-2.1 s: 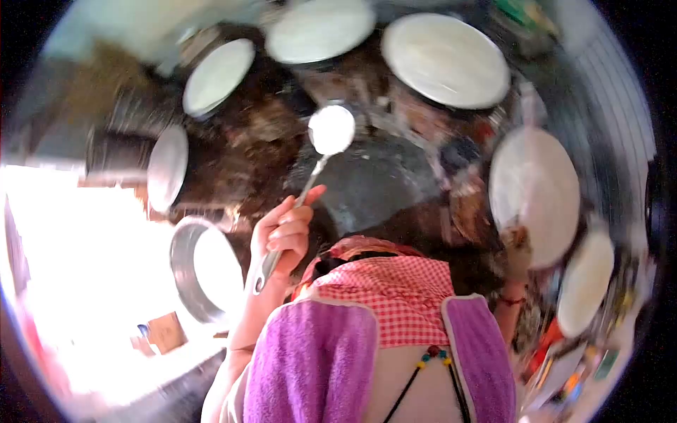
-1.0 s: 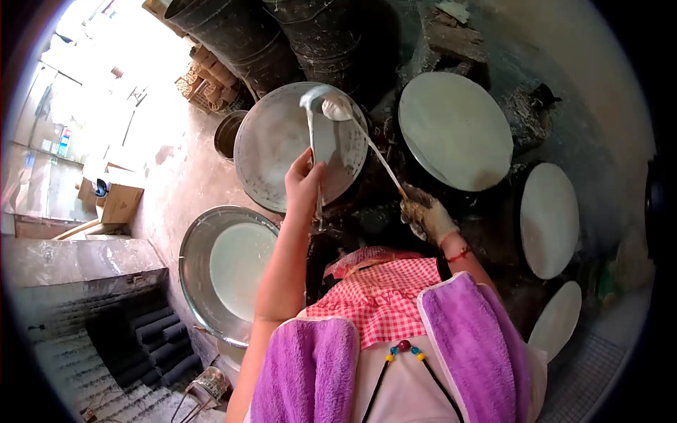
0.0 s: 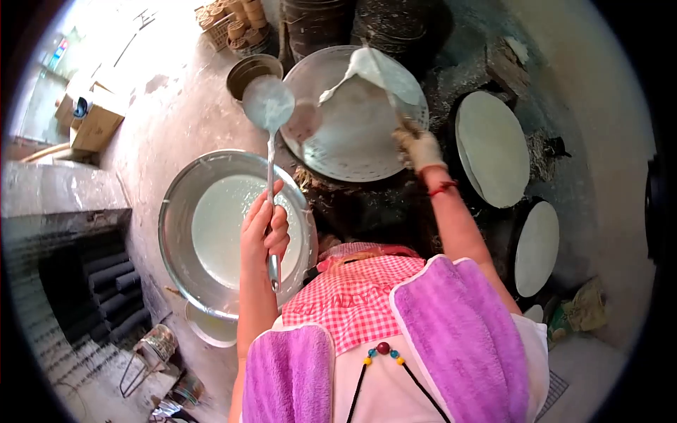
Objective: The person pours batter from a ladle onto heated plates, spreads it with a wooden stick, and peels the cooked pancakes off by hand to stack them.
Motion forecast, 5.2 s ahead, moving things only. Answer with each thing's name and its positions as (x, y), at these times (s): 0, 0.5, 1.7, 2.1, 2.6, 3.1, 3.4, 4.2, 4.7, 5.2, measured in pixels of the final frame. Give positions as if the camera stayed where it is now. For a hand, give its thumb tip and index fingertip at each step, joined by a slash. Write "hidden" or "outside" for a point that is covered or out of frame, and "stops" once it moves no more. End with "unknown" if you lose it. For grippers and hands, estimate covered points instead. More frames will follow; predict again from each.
metal ladle: (271, 164) (252, 180) (229, 292) (230, 283) (217, 265) (212, 231) (239, 197) (353, 203) (223, 277) (222, 287)
flat wooden spreading stick: (385, 87) (411, 106) (372, 94) (356, 84) (336, 94) (351, 108) (341, 127) (411, 183) (313, 154) (416, 134)
left hand: (265, 203)/(278, 185) (256, 216)/(263, 197) (246, 299)/(239, 285) (243, 292)/(239, 275) (229, 280)/(226, 262) (226, 245)/(225, 229) (262, 223)/(243, 210) (345, 249)/(343, 222) (244, 296)/(244, 283) (237, 299)/(238, 284)
right hand: (396, 135)/(400, 122) (407, 145)/(413, 134) (399, 126)/(392, 118) (390, 122)/(382, 109) (405, 124)/(390, 113) (422, 129)/(409, 116) (413, 143)/(401, 130) (427, 240)/(431, 225) (330, 205)/(322, 208) (428, 169)/(426, 175)

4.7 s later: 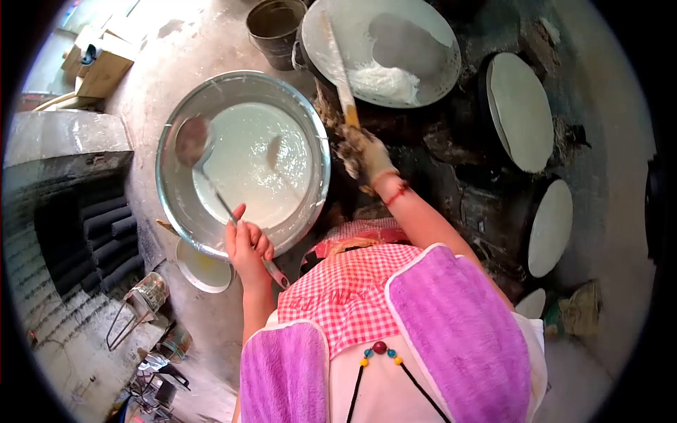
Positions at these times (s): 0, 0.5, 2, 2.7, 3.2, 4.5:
metal ladle: (219, 197) (215, 207) (209, 229) (262, 217) (337, 143) (272, 118)
flat wooden spreading stick: (340, 72) (449, 73) (425, 58) (388, 50) (436, 90) (368, 80)
left hand: (240, 221)/(243, 206) (232, 223)/(236, 205) (222, 236)/(222, 222) (280, 224)/(279, 209) (349, 177)/(352, 154) (258, 140)/(289, 121)
right hand: (351, 129)/(342, 132) (459, 111)/(456, 118) (439, 102)/(438, 87) (436, 98)/(428, 82) (480, 147)/(475, 129) (398, 128)/(397, 112)

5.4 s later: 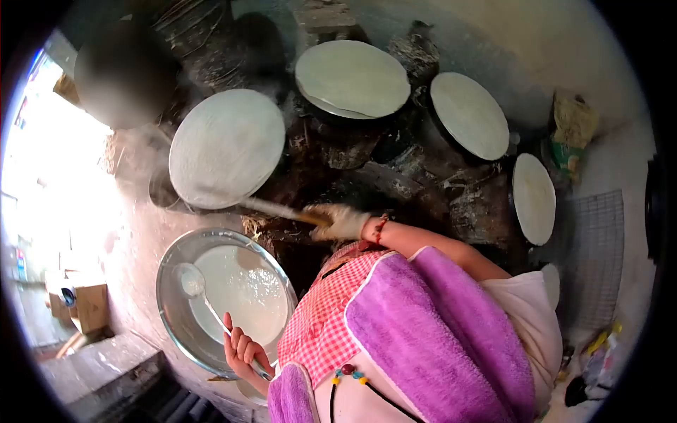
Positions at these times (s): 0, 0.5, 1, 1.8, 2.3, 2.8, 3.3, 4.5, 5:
metal ladle: (216, 315) (263, 219) (276, 259) (268, 325) (242, 355) (255, 343) (317, 324) (492, 340) (520, 336)
flat wooden spreading stick: (273, 209) (369, 93) (294, 71) outside (282, 52) (325, 196) (399, 177) outside (513, 397)
thin round pancake: (352, 79) (352, 79) (353, 78) (371, 26) (359, 148) (368, 239) (415, 228) (541, 388) (532, 387)
left hand: (223, 336)/(227, 315) (253, 253)/(273, 221) (280, 290)/(285, 258) (278, 332)/(280, 319) (250, 358)/(252, 353) (262, 340)/(265, 340) (323, 327)/(327, 325) (485, 354)/(492, 349) (511, 354)/(518, 347)
right hand: (315, 236)/(308, 210) (371, 123)/(373, 113) (347, 93)/(338, 81) (376, 15)/(372, 4) (396, 122)/(383, 88) (395, 254)/(390, 231) (442, 240)/(441, 222) (522, 422)/(525, 414) (512, 413)/(508, 410)

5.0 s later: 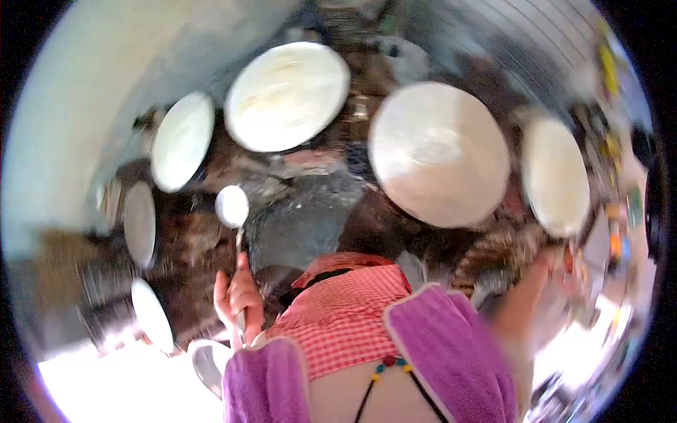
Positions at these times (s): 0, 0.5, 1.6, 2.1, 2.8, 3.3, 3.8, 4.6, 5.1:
metal ladle: (239, 245) (206, 355) (246, 400) (262, 377) (218, 390) outside (214, 418) (163, 353) (131, 300)
flat wooden spreading stick: (445, 254) (202, 240) (212, 376) (224, 377) (211, 372) (159, 416) (202, 371) (143, 266) (142, 279)
left hand: (216, 273)/(240, 256) (208, 366)/(207, 350) (249, 401)/(244, 396) (264, 377)/(270, 375) (220, 389)/(217, 384) outside (223, 422)/(212, 417) (170, 366)/(169, 358) (138, 314)/(138, 309)
right hand: (559, 226)/(555, 223) (255, 267)/(241, 246) (212, 373)/(210, 365) (215, 375)/(219, 367) (206, 353)/(205, 357) (156, 389)/(160, 396) (183, 344)/(192, 343) (167, 281)/(169, 280) (164, 300)/(166, 298)

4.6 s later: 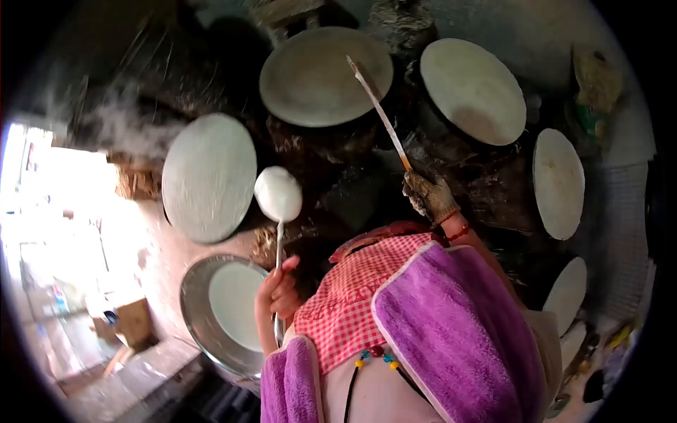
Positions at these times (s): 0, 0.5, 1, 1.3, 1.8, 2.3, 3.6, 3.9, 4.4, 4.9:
metal ladle: (279, 243) (299, 117) (230, 112) (226, 177) (182, 221) (189, 212) (185, 220) (185, 210) (223, 161) (290, 201)
flat wooden spreading stick: (381, 114) (362, 122) (326, 96) (327, 119) (303, 99) (345, 102) (322, 74) (321, 95) (316, 91) (356, 170)
left hand: (273, 271)/(293, 260) (296, 148)/(288, 138) (239, 123)/(247, 115) (230, 195)/(241, 186) (194, 242)/(201, 226) (202, 232)/(204, 217) (199, 242)/(202, 224) (195, 228)/(199, 211) (234, 192)/(220, 176) (292, 248)/(282, 222)
right hand: (412, 172)/(404, 172) (387, 186)/(377, 182) (340, 155)/(346, 144) (332, 161)/(339, 147) (330, 138)/(334, 126) (354, 130)/(357, 124) (354, 97)/(352, 95) (354, 106)/(349, 99) (361, 120)/(354, 109) (400, 220)/(399, 200)

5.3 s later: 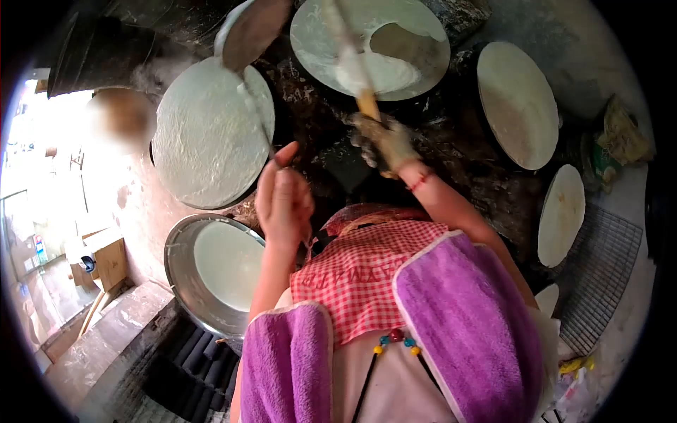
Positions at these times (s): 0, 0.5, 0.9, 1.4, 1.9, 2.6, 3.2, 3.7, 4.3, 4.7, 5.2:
metal ladle: (260, 122) (203, 215) (222, 194) (268, 171) (323, 99) (406, 108) (232, 18) (284, 145) (543, 221) (567, 216) (564, 184)
flat wooden spreading stick: (350, 58) (401, 80) (391, 100) (456, 69) (444, 42) (390, 71) (441, 97) (488, 175) (565, 300) (580, 276) (586, 270)
thin round pancake: (547, 299) (547, 299) (547, 299) (547, 299) (547, 299) (547, 299) (547, 299) (547, 299) (541, 323) stops
left hand: (284, 172)/(290, 147) (219, 232)/(224, 213) (240, 215)/(249, 191) (300, 198)/(298, 175) (344, 132)/(338, 120) (403, 90)/(416, 89) (179, 72)/(255, 31) (259, 160)/(291, 153) (536, 232)/(538, 233) (566, 228)/(562, 227) (562, 196)/(559, 196)
right hand: (359, 121)/(357, 123) (422, 136)/(415, 150) (432, 149)/(435, 147) (468, 108)/(462, 102) (451, 88)/(446, 80) (423, 130)/(411, 125) (439, 143)/(436, 133) (467, 235)/(468, 218) (548, 282)/(542, 281) (566, 264)/(562, 260) (568, 269)/(568, 273)

